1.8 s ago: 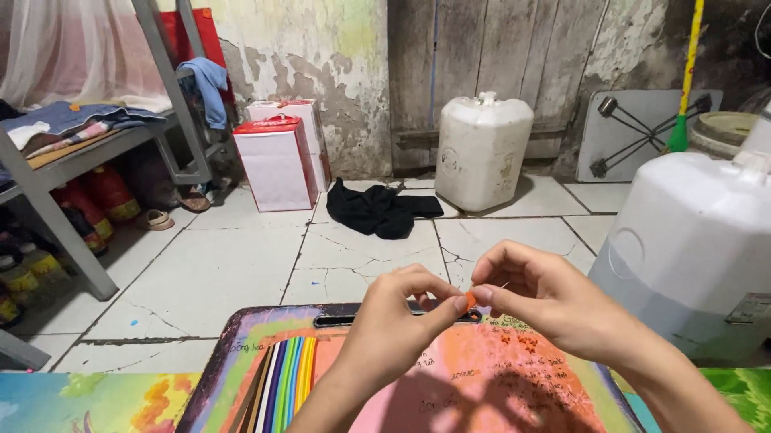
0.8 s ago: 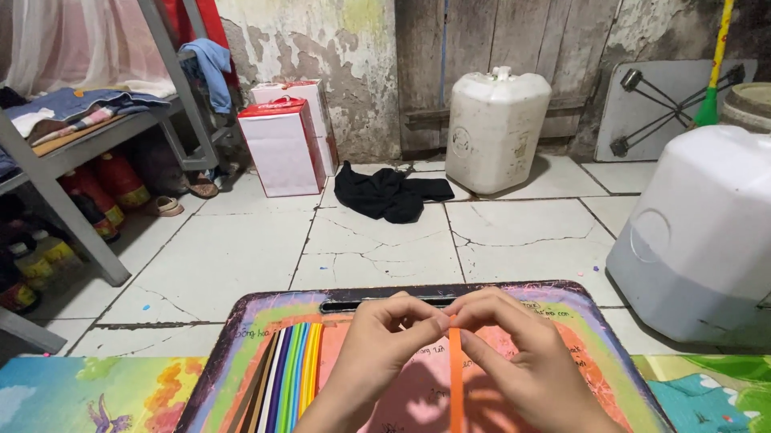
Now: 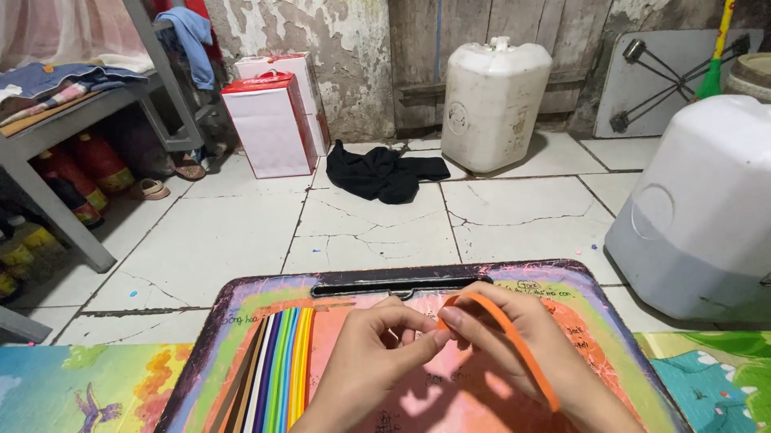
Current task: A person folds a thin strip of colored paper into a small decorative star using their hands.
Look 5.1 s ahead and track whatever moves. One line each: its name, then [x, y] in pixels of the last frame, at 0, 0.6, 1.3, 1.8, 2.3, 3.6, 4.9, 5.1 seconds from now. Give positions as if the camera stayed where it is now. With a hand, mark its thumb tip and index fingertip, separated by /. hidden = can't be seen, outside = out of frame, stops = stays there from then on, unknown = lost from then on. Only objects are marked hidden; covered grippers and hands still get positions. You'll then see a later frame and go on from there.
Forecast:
orange paper strip: [488, 307] [478, 273] [474, 287] [465, 357] [470, 354] [465, 276] [453, 294] [442, 285]
left hand: [450, 333]/[444, 343] [452, 338]/[449, 346] [437, 323]/[441, 335] [434, 329]/[429, 341] [438, 325]/[430, 337] [453, 337]/[445, 346] [438, 314]/[449, 340] [434, 318]/[434, 343]
right hand: [446, 313]/[448, 328] [453, 328]/[458, 340] [453, 337]/[440, 325] [455, 346]/[436, 335] [447, 348]/[444, 338] [473, 315]/[463, 322] [451, 331]/[442, 327] [447, 339]/[442, 332]

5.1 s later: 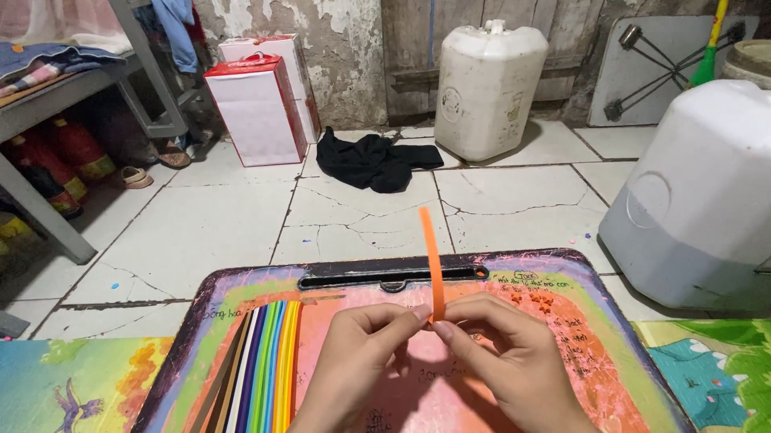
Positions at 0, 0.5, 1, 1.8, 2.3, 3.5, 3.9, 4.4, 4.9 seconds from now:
orange paper strip: [436, 277] [445, 291] [451, 306] [432, 297] [466, 354] [452, 305] [452, 292] [450, 272] [443, 276]
left hand: [427, 311]/[428, 337] [449, 329]/[450, 326] [449, 331]/[450, 333] [425, 313]/[424, 327] [430, 327]/[438, 329] [455, 334]/[450, 340] [448, 327]/[444, 330] [431, 305]/[443, 325] [451, 325]/[453, 322]
right hand: [442, 333]/[436, 325] [453, 324]/[452, 315] [469, 313]/[459, 315] [438, 339]/[429, 317] [449, 339]/[433, 325] [466, 304]/[461, 330] [457, 319]/[454, 328] [454, 324]/[448, 317] [458, 325]/[461, 305]

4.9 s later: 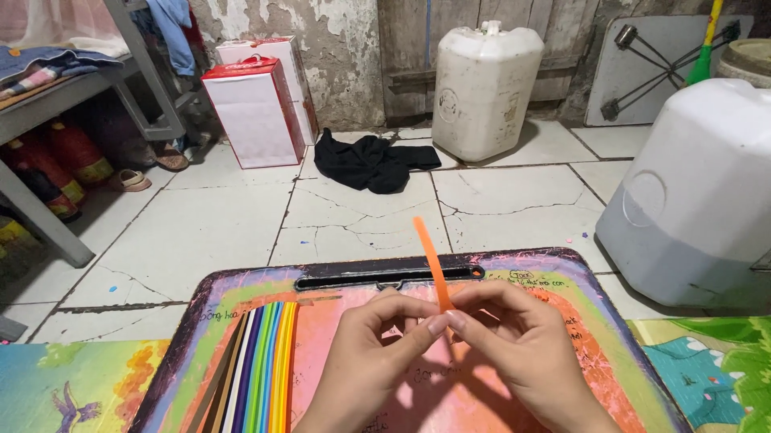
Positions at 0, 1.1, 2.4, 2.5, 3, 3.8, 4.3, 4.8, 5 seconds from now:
orange paper strip: [437, 274] [441, 272] [446, 357] [451, 360] [460, 350] [450, 366] [459, 353] [447, 357] [445, 356]
left hand: [445, 323]/[447, 320] [439, 322]/[438, 326] [424, 312]/[419, 335] [423, 311]/[420, 335] [422, 311]/[420, 330] [412, 327]/[413, 335] [424, 317]/[425, 336] [427, 323]/[441, 332] [427, 325]/[438, 334]
right hand: [452, 323]/[456, 303] [444, 319]/[440, 315] [442, 338]/[436, 319] [447, 339]/[430, 321] [447, 344]/[428, 328] [440, 371]/[424, 342] [454, 340]/[438, 325] [445, 337]/[441, 327] [446, 334]/[444, 319]

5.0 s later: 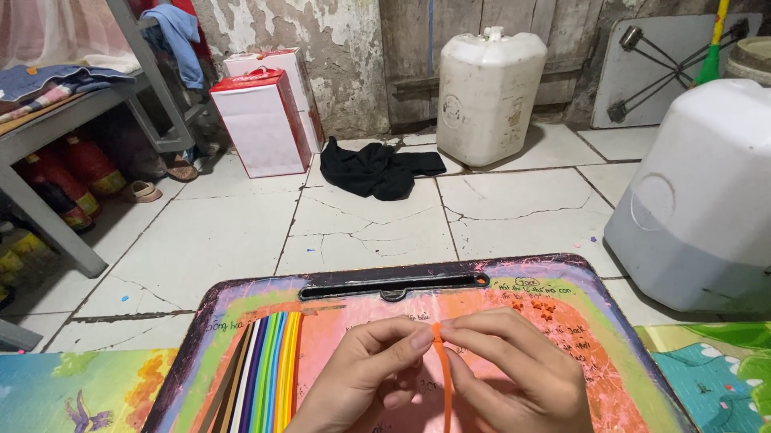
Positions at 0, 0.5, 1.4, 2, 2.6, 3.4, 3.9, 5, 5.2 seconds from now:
orange paper strip: [446, 369] [438, 373] [430, 332] [457, 363] [452, 361] [463, 367] [467, 354] [466, 298] [457, 304]
left hand: [427, 337]/[439, 346] [426, 323]/[432, 347] [423, 322]/[426, 341] [425, 317]/[429, 344] [428, 323]/[428, 334] [425, 328]/[424, 340] [434, 331]/[426, 348] [438, 331]/[440, 350] [428, 316]/[442, 346]
right hand: [445, 348]/[442, 333] [435, 356]/[435, 336] [439, 347]/[432, 329] [443, 335]/[439, 325] [445, 337]/[438, 324] [445, 361]/[434, 347] [443, 356]/[435, 343] [449, 328]/[446, 337] [442, 334]/[436, 342]

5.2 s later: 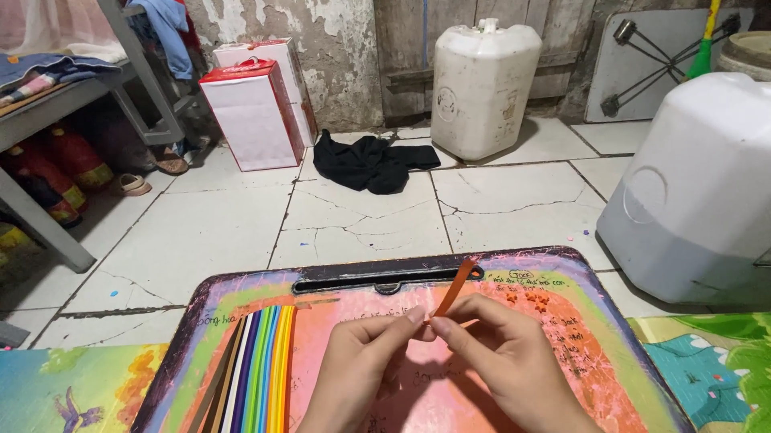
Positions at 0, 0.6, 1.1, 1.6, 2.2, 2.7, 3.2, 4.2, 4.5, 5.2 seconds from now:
orange paper strip: [451, 296] [426, 300] [447, 299] [445, 307] [444, 318] [452, 350] [450, 312] [448, 305] [439, 311] [444, 310]
left hand: [422, 308]/[435, 338] [413, 331]/[434, 341] [445, 338]/[438, 343] [441, 342]/[438, 348] [421, 322]/[429, 349] [423, 329]/[421, 346] [434, 334]/[436, 344] [427, 316]/[443, 347] [409, 298]/[434, 335] [446, 338]/[445, 344]
right hand: [436, 325]/[429, 334] [435, 344]/[440, 315] [445, 324]/[442, 336] [461, 311]/[455, 329] [438, 338]/[437, 344] [438, 351]/[433, 335] [442, 345]/[441, 330] [444, 328]/[440, 331] [440, 333]/[450, 334] [451, 325]/[448, 331]

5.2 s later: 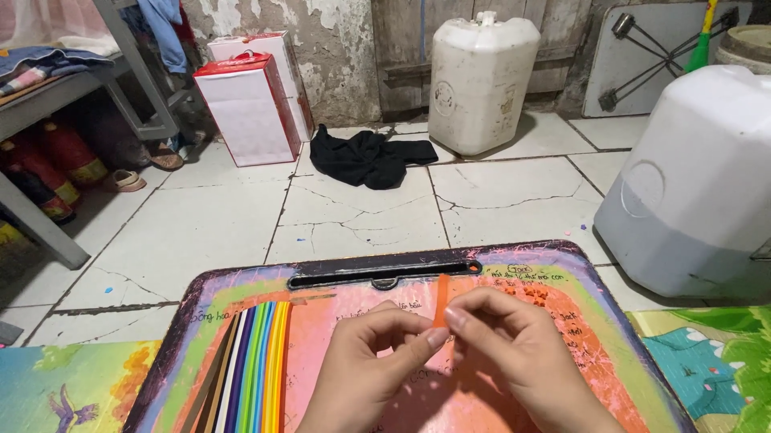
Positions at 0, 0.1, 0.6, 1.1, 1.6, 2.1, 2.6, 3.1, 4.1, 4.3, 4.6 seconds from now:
orange paper strip: [441, 304] [440, 307] [447, 313] [436, 326] [446, 312] [441, 320] stops
left hand: [444, 332]/[443, 339] [442, 334]/[441, 339] [429, 314]/[441, 346] [425, 323]/[426, 336] [438, 327]/[434, 340] [449, 346]/[442, 347] [443, 336]/[438, 351] [434, 337]/[442, 334] [439, 330]/[442, 334] [441, 331]/[448, 335] [427, 315]/[450, 341]
right hand: [448, 319]/[445, 326] [466, 307]/[451, 322] [449, 325]/[447, 327] [436, 339]/[434, 330] [447, 328]/[448, 323] [445, 330]/[445, 334] [445, 326]/[442, 327] [444, 332]/[447, 320] [471, 300]/[449, 309] [452, 323]/[442, 310] [450, 327]/[448, 325]

